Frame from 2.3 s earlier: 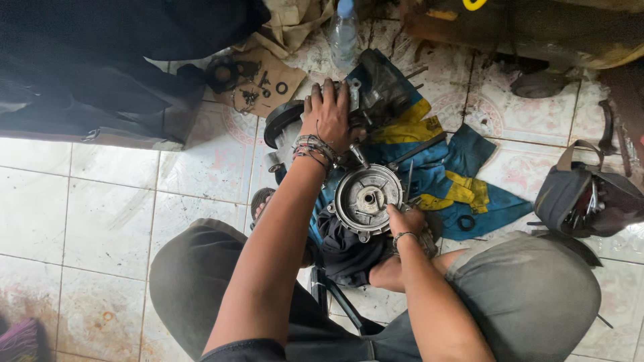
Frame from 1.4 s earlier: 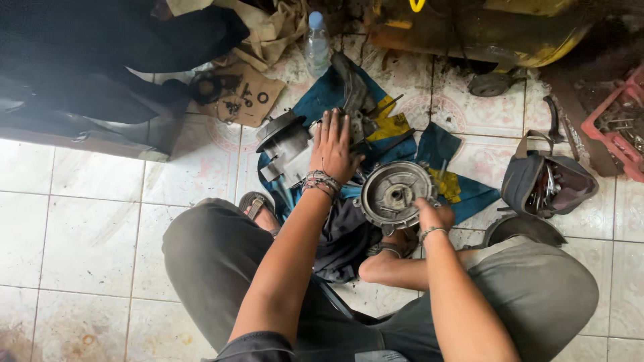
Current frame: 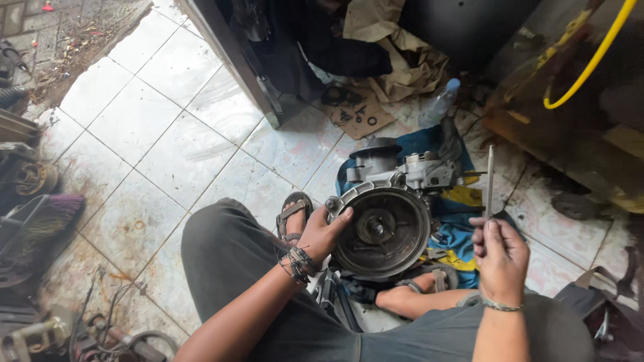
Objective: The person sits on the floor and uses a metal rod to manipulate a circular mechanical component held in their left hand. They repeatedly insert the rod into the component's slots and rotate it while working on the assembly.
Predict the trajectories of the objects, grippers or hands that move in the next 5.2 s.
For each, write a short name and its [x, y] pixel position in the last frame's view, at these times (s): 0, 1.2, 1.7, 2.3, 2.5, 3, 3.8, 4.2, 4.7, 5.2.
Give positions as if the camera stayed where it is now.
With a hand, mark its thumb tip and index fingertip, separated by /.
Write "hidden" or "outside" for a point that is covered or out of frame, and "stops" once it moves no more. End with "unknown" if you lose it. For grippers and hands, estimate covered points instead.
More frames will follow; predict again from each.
long silver metal rod: [490, 199] [472, 209] [450, 201] [438, 210] [424, 217] [436, 209] [440, 203] [457, 196] [454, 201] [466, 199]
left hand: [351, 209]/[353, 209] [352, 221]/[343, 205] [352, 222]/[348, 208] [353, 217]/[350, 215] [355, 216]/[352, 215] [357, 216]/[352, 217] [358, 213]/[353, 224] stops
right hand: [490, 223]/[473, 222] [484, 210]/[461, 210] [440, 195]/[441, 200] [415, 200]/[415, 201] [404, 206]/[401, 206] [418, 199]/[414, 198] [422, 196]/[420, 196] [440, 188]/[438, 189] [437, 193]/[436, 191] [446, 191]/[445, 187]

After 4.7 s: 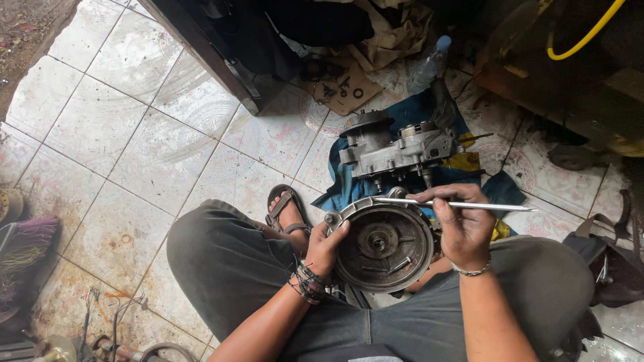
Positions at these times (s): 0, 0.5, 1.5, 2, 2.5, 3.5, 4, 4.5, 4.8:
long silver metal rod: [455, 204] [467, 202] [456, 210] [449, 220] [424, 241] [471, 197] [458, 203] [461, 206] [464, 201]
right hand: [437, 196]/[436, 195] [447, 195]/[446, 190] [437, 202]/[436, 196] [428, 208]/[425, 202] [405, 225]/[396, 223] [461, 192]/[462, 183] [446, 196]/[446, 189] [440, 198]/[436, 193] [452, 193]/[448, 185]

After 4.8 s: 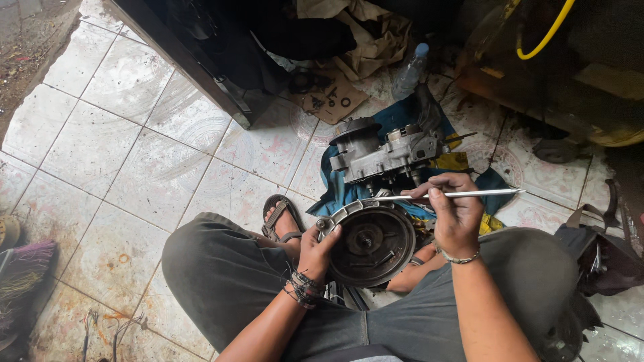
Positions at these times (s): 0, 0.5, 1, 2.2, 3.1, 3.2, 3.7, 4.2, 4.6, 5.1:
long silver metal rod: [445, 195] [435, 198] [434, 210] [426, 206] [421, 218] [420, 217] [423, 216] [425, 215] [422, 214] [420, 205]
right hand: [433, 188]/[430, 181] [418, 192]/[416, 185] [416, 203]/[413, 194] [408, 196]/[407, 191] [397, 208]/[393, 203] [400, 207]/[395, 202] [400, 207]/[394, 199] [403, 206]/[396, 199] [402, 205]/[395, 197] [403, 199]/[397, 189]

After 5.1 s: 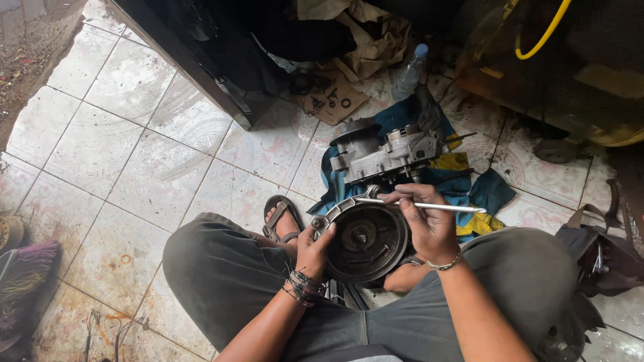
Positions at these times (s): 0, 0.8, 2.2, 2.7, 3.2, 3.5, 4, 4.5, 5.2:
long silver metal rod: [420, 205] [438, 194] [438, 201] [429, 201] [438, 194] [440, 195] [433, 196] stops
right hand: [403, 199]/[396, 188] [430, 188]/[423, 178] [416, 196]/[409, 185] [411, 195]/[402, 186] [422, 188]/[413, 178] [423, 190]/[415, 180] [417, 191]/[408, 184] stops

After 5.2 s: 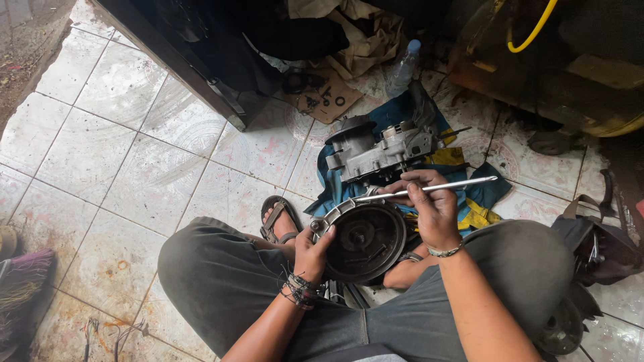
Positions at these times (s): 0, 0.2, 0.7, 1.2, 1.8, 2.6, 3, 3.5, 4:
long silver metal rod: [426, 189] [424, 189] [422, 185] [433, 191] [432, 188] [421, 198] [425, 203] [411, 192] [422, 185]
right hand: [412, 184]/[403, 178] [410, 183]/[398, 182] [412, 180]/[398, 178] [419, 184]/[409, 177] [413, 182]/[403, 192] [401, 190]/[396, 200] [405, 194]/[400, 203] [398, 187]/[386, 190] [408, 179]/[397, 182]

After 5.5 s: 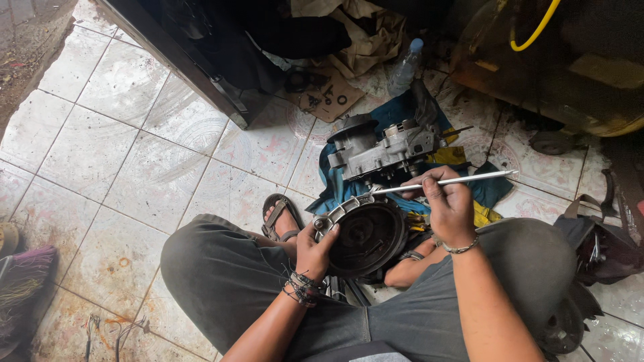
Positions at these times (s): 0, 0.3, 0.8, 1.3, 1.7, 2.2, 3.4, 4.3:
long silver metal rod: [444, 182] [427, 195] [417, 200] [414, 216] [403, 220] [404, 219] [407, 214] [408, 208]
left hand: [341, 223]/[336, 224] [341, 223]/[335, 223] [339, 223]/[334, 222] [340, 225]/[331, 212] [342, 225]/[331, 213] [340, 224]/[329, 212] [333, 218]/[329, 220] [334, 217]/[330, 220]
right hand: [429, 177]/[420, 184] [405, 189]/[400, 192] [395, 194]/[393, 197] [393, 206]/[393, 211] [382, 211]/[384, 212] [383, 210]/[383, 212] [385, 202]/[379, 207] [386, 197]/[379, 202]

